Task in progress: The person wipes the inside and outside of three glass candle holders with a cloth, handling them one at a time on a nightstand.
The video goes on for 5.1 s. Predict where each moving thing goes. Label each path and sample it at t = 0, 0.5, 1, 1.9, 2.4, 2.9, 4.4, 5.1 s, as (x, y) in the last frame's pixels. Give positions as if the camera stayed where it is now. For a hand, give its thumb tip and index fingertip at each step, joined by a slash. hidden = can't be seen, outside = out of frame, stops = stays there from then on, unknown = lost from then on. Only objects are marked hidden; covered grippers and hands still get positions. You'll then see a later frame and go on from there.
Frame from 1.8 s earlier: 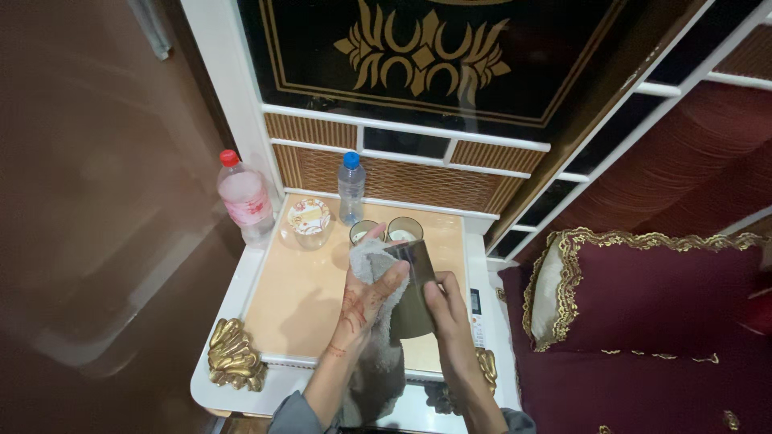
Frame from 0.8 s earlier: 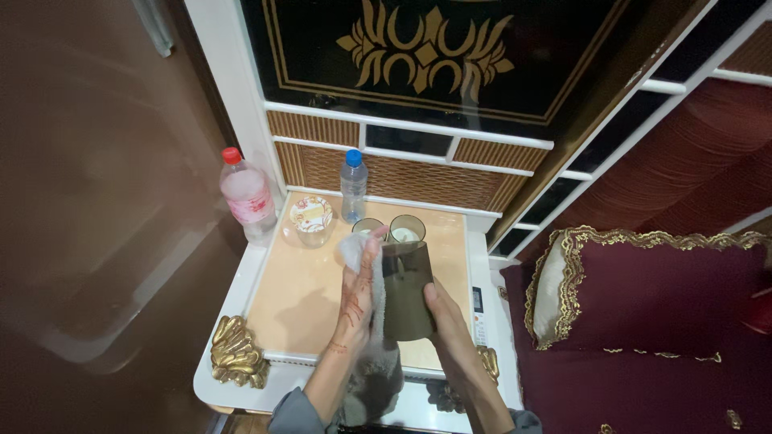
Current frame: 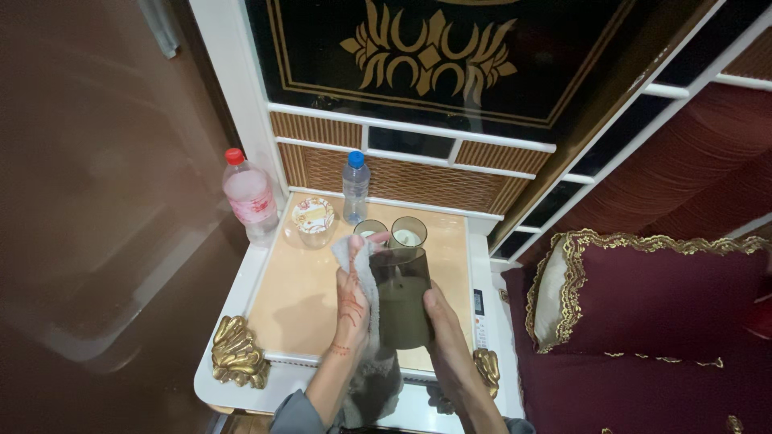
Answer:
smoky glass candle holder: (402, 298) (412, 297) (415, 303) (431, 265) (432, 263) (425, 266) (410, 273) (433, 272)
grey cloth: (370, 313) (382, 314) (377, 316) (394, 324) stops
left hand: (353, 236)/(387, 238) (381, 247)/(398, 248) (377, 246)/(378, 237) (388, 277)/(392, 258) (433, 317)/(395, 257) (427, 318)/(391, 254) (366, 285)/(400, 267) (386, 295)/(396, 278)
right hand: (431, 293)/(410, 276) (402, 306)/(417, 274) (445, 298)/(414, 290) (462, 262)/(437, 245) (461, 260)/(450, 238) (451, 271)/(447, 239) (401, 313)/(445, 245) (415, 306)/(455, 251)

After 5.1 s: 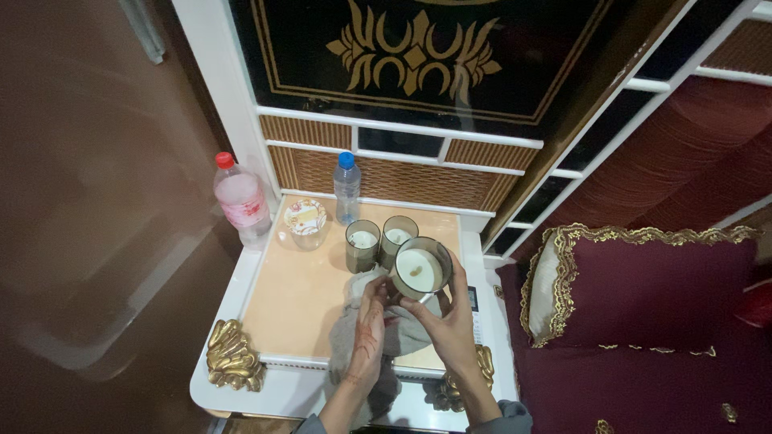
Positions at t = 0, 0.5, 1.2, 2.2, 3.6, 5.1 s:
smoky glass candle holder: (420, 272) (391, 278) (308, 290) (289, 310) (280, 301) (280, 301)
smoky glass candle holder: (398, 236) (398, 236) (398, 236) (398, 236) (398, 236) (390, 280)
left hand: (375, 296)/(386, 279) (391, 313)/(359, 261) (306, 325)/(279, 279) (284, 337)/(268, 298) (353, 307)/(337, 262) (398, 307)/(366, 259)
right hand: (403, 306)/(442, 251) (381, 310)/(410, 256) (305, 322)/(327, 270) (282, 336)/(305, 290) (372, 307)/(384, 267) (398, 306)/(404, 291)

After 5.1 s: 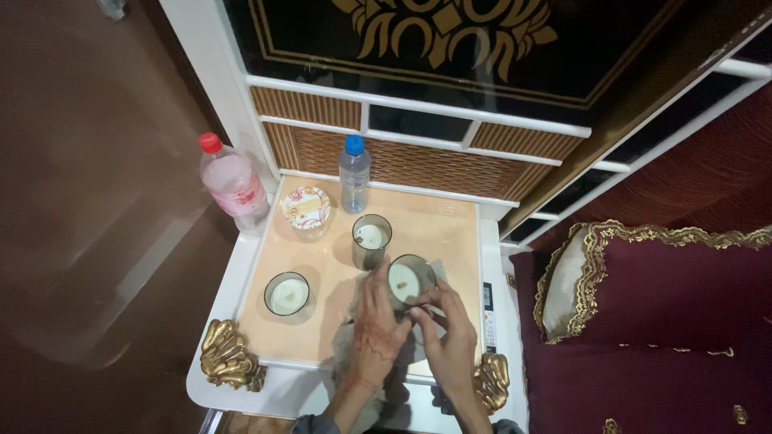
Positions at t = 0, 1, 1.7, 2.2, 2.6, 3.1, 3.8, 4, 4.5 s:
smoky glass candle holder: (409, 283) (387, 303) (399, 310) (392, 291) (386, 280) (390, 274) (400, 296) (394, 288) (401, 295)
grey cloth: (404, 338) (402, 339) (403, 358) (428, 335) (417, 339) (413, 352) (425, 346) (427, 349) (434, 348)
left hand: (416, 311)/(384, 258) (396, 330)/(366, 279) (404, 342)/(382, 285) (404, 327)/(387, 263) (399, 324)/(407, 264) (400, 312)/(421, 266) (408, 334)/(422, 272) (407, 315)/(427, 270) (401, 333)/(425, 270)
right hand: (416, 310)/(424, 294) (419, 322)/(426, 296) (432, 313)/(435, 311) (471, 306)/(465, 292) (414, 342)/(424, 312) (422, 351)/(417, 311) (455, 361)/(440, 330) (441, 353)/(435, 318) (452, 357)/(442, 325)

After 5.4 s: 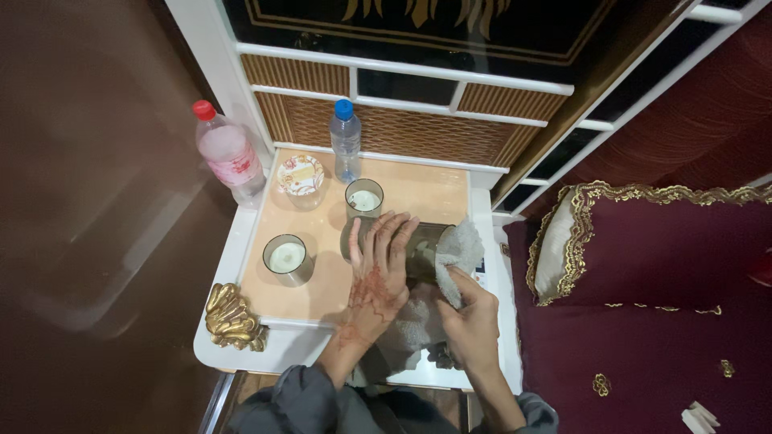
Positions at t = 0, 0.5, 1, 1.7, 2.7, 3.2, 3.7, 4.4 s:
left hand: (401, 266)/(413, 216) (405, 284)/(410, 222) (402, 290)/(414, 222) (405, 295)/(412, 226) (412, 285)/(413, 220) (404, 274)/(408, 216) (412, 289)/(413, 219) (409, 289)/(415, 221)
right hand: (440, 302)/(437, 269) (435, 303)/(434, 274) (448, 306)/(435, 277) (448, 311)/(434, 279) (438, 298)/(430, 275) (424, 292)/(425, 285) stops

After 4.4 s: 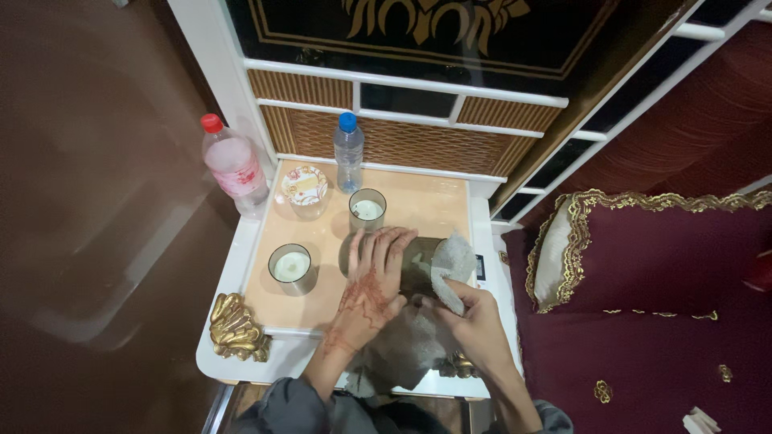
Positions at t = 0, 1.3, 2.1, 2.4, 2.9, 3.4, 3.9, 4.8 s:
smoky glass candle holder: (397, 262) (398, 263) (396, 243) (384, 229) (399, 228) (409, 239) (397, 232) (400, 234)
grey cloth: (426, 317) (425, 317) (420, 314) (430, 295) (413, 257) (415, 302) (404, 289) (406, 295)
left hand: (407, 298)/(412, 231) (420, 296)/(411, 229) (406, 280)/(378, 215) (410, 255)/(350, 206) (410, 260)/(362, 206) (427, 249)/(380, 197) (403, 234)/(365, 198) (375, 215)/(361, 181)
right hand: (425, 306)/(421, 293) (425, 301)/(422, 289) (462, 273)/(444, 263) (485, 267)/(460, 264) (415, 276)/(425, 228) (451, 246)/(448, 220) (416, 258)/(439, 220) (433, 246)/(428, 225)

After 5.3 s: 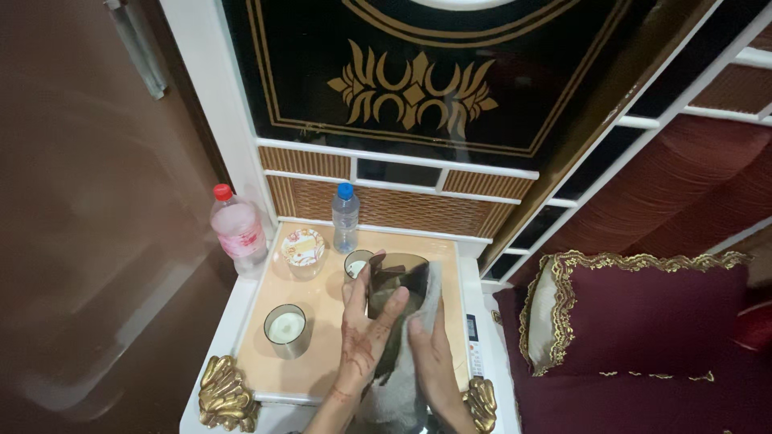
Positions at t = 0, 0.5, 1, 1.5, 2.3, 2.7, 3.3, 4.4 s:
left hand: (405, 295)/(382, 255) (393, 289)/(383, 255) (417, 299)/(382, 251) (398, 292)/(377, 254) (394, 309)/(396, 280) (410, 296)/(381, 257) (390, 292)/(376, 264) (393, 289)/(381, 259)
right hand: (416, 320)/(428, 286) (432, 318)/(434, 296) (433, 316)/(427, 299) (419, 319)/(440, 291) (434, 317)/(414, 303) (418, 328)/(432, 292) (437, 315)/(422, 299) (433, 313)/(428, 289)

